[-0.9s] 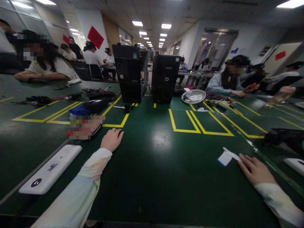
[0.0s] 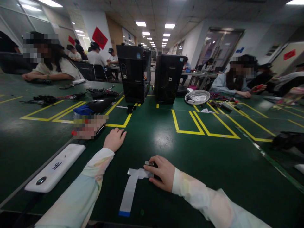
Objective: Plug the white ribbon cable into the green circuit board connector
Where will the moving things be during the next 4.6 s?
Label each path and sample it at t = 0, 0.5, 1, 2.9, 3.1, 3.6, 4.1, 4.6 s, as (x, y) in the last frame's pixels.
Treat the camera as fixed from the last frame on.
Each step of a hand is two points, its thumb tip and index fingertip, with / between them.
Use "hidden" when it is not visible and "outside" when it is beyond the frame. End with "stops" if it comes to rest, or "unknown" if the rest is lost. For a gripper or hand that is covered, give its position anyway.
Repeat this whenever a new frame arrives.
long green circuit board: (264, 155) (264, 155) (264, 155) hidden hidden (183, 152) (164, 154) (163, 154)
right hand: (151, 180)/(144, 167) (152, 189)/(144, 169) (229, 141)/(237, 139) unknown

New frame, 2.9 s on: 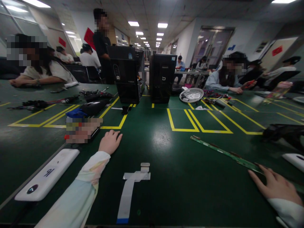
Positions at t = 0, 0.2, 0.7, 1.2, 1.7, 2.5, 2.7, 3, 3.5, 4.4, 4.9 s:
white ribbon cable: (130, 187) (130, 187) (130, 187) (130, 187) (130, 187) (130, 187) (130, 187) (130, 187) (130, 187) (146, 174) (150, 174)
long green circuit board: hidden hidden (176, 150) (158, 153) (157, 153) (157, 153) (156, 152) (156, 152) (156, 152) (157, 149) (159, 148)
left hand: (121, 134)/(119, 132) (121, 134)/(119, 132) (121, 134)/(119, 132) (121, 134)/(119, 132) (121, 134)/(119, 132) (121, 135)/(119, 132) (121, 135)/(120, 132) (119, 135)/(119, 131) (129, 159)/(133, 152) (161, 187)/(164, 172) (171, 184)/(171, 168)

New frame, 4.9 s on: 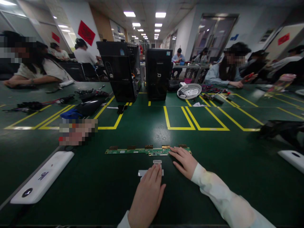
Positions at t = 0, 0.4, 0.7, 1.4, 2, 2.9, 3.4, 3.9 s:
white ribbon cable: (144, 174) (149, 171) (149, 171) (149, 170) (152, 173) (151, 173) (151, 170) (151, 168)
left hand: (164, 183)/(165, 168) (171, 182)/(167, 166) (170, 182)/(166, 165) (168, 179)/(168, 165) (163, 174)/(168, 163) (163, 173)/(168, 161) (170, 178)/(168, 161) (171, 177)/(167, 160)

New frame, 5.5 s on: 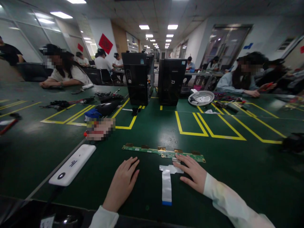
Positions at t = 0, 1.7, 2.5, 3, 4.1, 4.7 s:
white ribbon cable: (167, 178) hidden (252, 161) (223, 160) (143, 174) (143, 174)
long green circuit board: (162, 153) hidden (265, 157) (265, 157) (265, 157) (268, 154)

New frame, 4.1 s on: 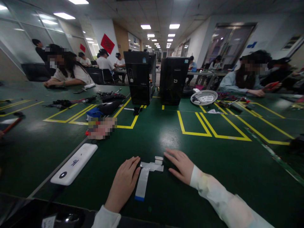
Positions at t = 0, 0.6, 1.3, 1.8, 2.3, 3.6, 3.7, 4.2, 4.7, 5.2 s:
white ribbon cable: (145, 174) (145, 174) (145, 174) (145, 174) (145, 174) (145, 174) (145, 174) (145, 174) (154, 167) (163, 165)
long green circuit board: (271, 152) (275, 155) (268, 162) (257, 168) hidden (178, 149) (172, 148) (166, 149) (164, 149) (166, 147)
left hand: (139, 168)/(140, 158) (140, 169)/(140, 159) (140, 170)/(140, 159) (141, 170)/(141, 159) (141, 170)/(141, 159) (141, 170)/(141, 159) (141, 170)/(141, 159) (141, 170)/(141, 159) (156, 177)/(161, 165) (176, 181)/(176, 165)
right hand: (171, 168)/(165, 154) (263, 155)/(277, 159) (264, 168)/(269, 166) (269, 183)/(266, 174) unknown

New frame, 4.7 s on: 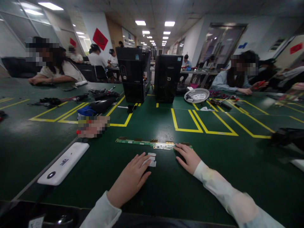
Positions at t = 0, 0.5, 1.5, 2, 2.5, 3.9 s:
white ribbon cable: (146, 163) (155, 161) (157, 160) (157, 160) (156, 160) (156, 167)
left hand: (149, 173)/(153, 161) (167, 175)/(168, 161) (172, 170)/(171, 158) (172, 170)/(171, 157) (171, 169)/(171, 157) (140, 172)/(144, 161)
right hand: (177, 157)/(173, 148) (174, 156)/(169, 148) (174, 156)/(169, 148) (174, 157)/(169, 148) (174, 158)/(169, 148) (171, 166)/(165, 154)

